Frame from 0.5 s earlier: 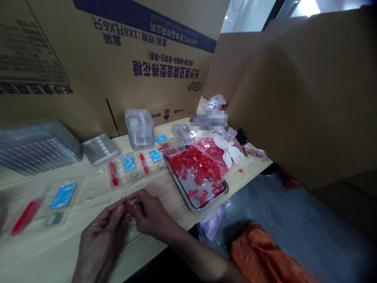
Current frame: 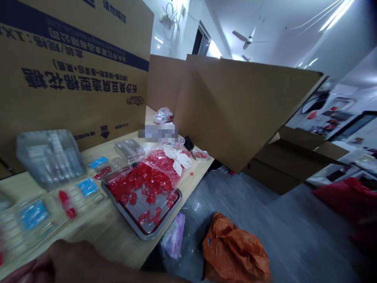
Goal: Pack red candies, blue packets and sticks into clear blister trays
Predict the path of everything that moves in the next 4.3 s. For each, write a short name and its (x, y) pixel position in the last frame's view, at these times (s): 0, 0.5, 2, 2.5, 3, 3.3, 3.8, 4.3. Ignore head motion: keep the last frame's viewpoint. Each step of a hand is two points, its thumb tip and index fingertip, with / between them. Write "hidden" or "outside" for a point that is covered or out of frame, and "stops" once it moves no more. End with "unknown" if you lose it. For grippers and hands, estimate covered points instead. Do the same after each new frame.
metal tray of red candies: (143, 197) (143, 197) (143, 197) (143, 197) (143, 197) (147, 202) (145, 199) (136, 200)

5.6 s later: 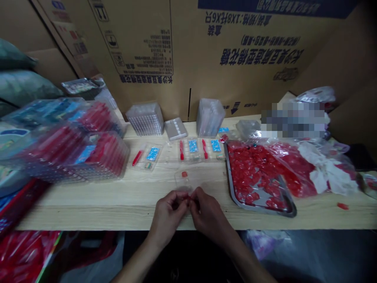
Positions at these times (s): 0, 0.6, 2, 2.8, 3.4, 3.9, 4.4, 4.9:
small red candy: (188, 200) hidden (208, 182) (198, 187) (186, 180) (186, 177) hidden hidden
small red candy: hidden hidden hidden hidden hidden hidden (214, 172) (199, 175)
left hand: (189, 199)/(191, 196) (186, 179)/(191, 183) (210, 184)/(210, 177) (199, 187)/(199, 184) (183, 183)/(189, 183) (186, 186)/(194, 184) (213, 176)/(211, 168) (204, 177)/(203, 170)
right hand: (193, 203)/(191, 203) (194, 204)/(184, 198) (210, 182)/(208, 176) (201, 187)/(199, 188) (253, 178)/(250, 166) (252, 174)/(250, 171) (219, 171)/(215, 166) (201, 175)/(200, 170)

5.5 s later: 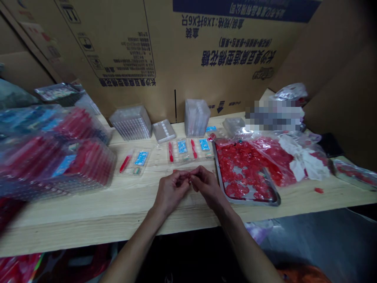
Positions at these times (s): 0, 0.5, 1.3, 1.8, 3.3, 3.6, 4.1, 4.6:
small red candy: (189, 178) (184, 181) (174, 175) (174, 178) (175, 185) stops
left hand: (190, 180)/(191, 175) (187, 183)/(186, 181) (173, 171)/(173, 165) (171, 177)/(175, 172) (176, 194)/(183, 196) (173, 194)/(178, 190) (180, 191)/(180, 186) (174, 190)/(175, 185)
right hand: (189, 176)/(192, 177) (184, 181)/(188, 182) (195, 181)/(190, 179) (175, 185)/(174, 196) (184, 196)/(176, 196) (184, 193)/(178, 189) (181, 198)/(175, 180) (179, 192)/(177, 190)

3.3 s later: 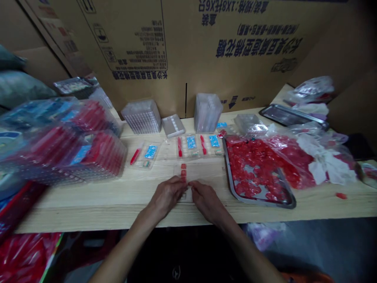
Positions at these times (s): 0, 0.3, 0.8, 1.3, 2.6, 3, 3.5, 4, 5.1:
clear blister tray with candy pockets: (184, 183) (184, 183) (184, 183) (184, 183) (176, 192) (165, 192) (185, 181) (147, 190) (148, 193)
blister tray with blue packet and red stick: (145, 155) (145, 155) (145, 155) (145, 155) (145, 155) (145, 155) (147, 176) (146, 192) (149, 194)
small red candy: (184, 166) (184, 166) (184, 166) (184, 166) (184, 166) (165, 176) (189, 173) (144, 173) (143, 175)
small red candy: (184, 172) (184, 172) (184, 172) (184, 172) (184, 172) (166, 184) (187, 178) (144, 180) (144, 184)
small red candy: (184, 179) (182, 179) (182, 179) (182, 179) (182, 179) (182, 181) (182, 185) (140, 190) (142, 195)
small red candy: hidden hidden hidden (184, 185) (177, 205) (179, 198) (182, 189) (141, 199) (143, 204)
left hand: (185, 188)/(192, 190) (183, 188)/(187, 184) (190, 186)/(189, 180) (185, 184)/(185, 179) (184, 232)/(187, 214) (169, 202)/(170, 189) (149, 194)/(148, 181) (117, 206)/(120, 195) (133, 194)/(135, 187)
right hand: (193, 190)/(185, 190) (194, 188)/(187, 183) (191, 192)/(185, 174) (189, 186)/(187, 184) (230, 170)/(229, 161) (196, 198)/(180, 190) (203, 182)/(195, 179) (149, 175)/(153, 166) (153, 190)/(156, 181)

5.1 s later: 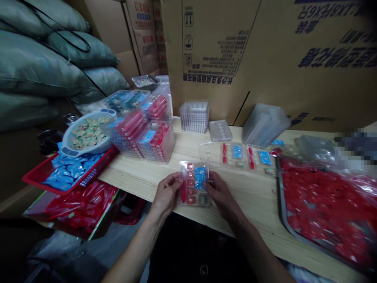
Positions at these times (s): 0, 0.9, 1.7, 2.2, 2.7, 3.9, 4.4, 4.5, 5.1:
clear blister tray with candy pockets: (194, 184) (172, 137) (156, 150) (167, 150) (151, 133) (154, 130) stops
blister tray with blue packet and red stick: (194, 185) (172, 138) (156, 150) (166, 151) (151, 135) (153, 132) stops
clear blister tray with candy pockets: hidden hidden hidden hidden (183, 150) (216, 150) (242, 154) (239, 174) (236, 179)
small red candy: (190, 166) (167, 120) (172, 149) (165, 161) hidden hidden hidden hidden hidden
small red candy: (190, 175) (166, 127) (163, 151) (166, 154) hidden hidden hidden hidden hidden
small red candy: (191, 183) (165, 133) (152, 154) (167, 147) hidden hidden hidden hidden hidden
small red candy: (191, 192) (164, 140) (141, 157) (169, 140) hidden hidden hidden hidden hidden
left hand: (187, 180)/(184, 174) (136, 157)/(137, 151) (132, 150)/(137, 148) (153, 159)/(156, 160) (137, 148)/(129, 150) (194, 157)/(196, 155) (224, 165)/(217, 158) (230, 169)/(215, 158) (236, 196)/(238, 188)
right hand: (203, 183)/(203, 175) (177, 134)/(179, 127) (161, 133)/(156, 121) (174, 138)/(182, 132) (158, 131)/(159, 129) (242, 171)/(234, 157) (268, 165)/(260, 160) (255, 181)/(250, 174) (309, 201)/(303, 192)

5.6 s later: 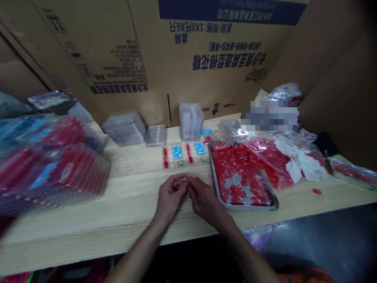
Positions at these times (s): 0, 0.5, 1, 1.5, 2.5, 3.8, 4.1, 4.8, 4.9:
small red candy: hidden (177, 187) (173, 190) (174, 198) hidden (163, 179) stops
left hand: (190, 182)/(186, 176) (175, 186)/(173, 177) (175, 193)/(172, 183) (173, 201)/(174, 199) (174, 190)/(180, 187) (169, 190)/(176, 186) (169, 193)/(176, 187) (169, 193)/(173, 187) (168, 193)/(172, 186)
right hand: (190, 190)/(182, 178) (178, 187)/(179, 184) (179, 193)/(176, 192) (177, 198)/(176, 200) (176, 196)/(175, 177) (174, 193)/(169, 191) (174, 194)/(169, 197) stops

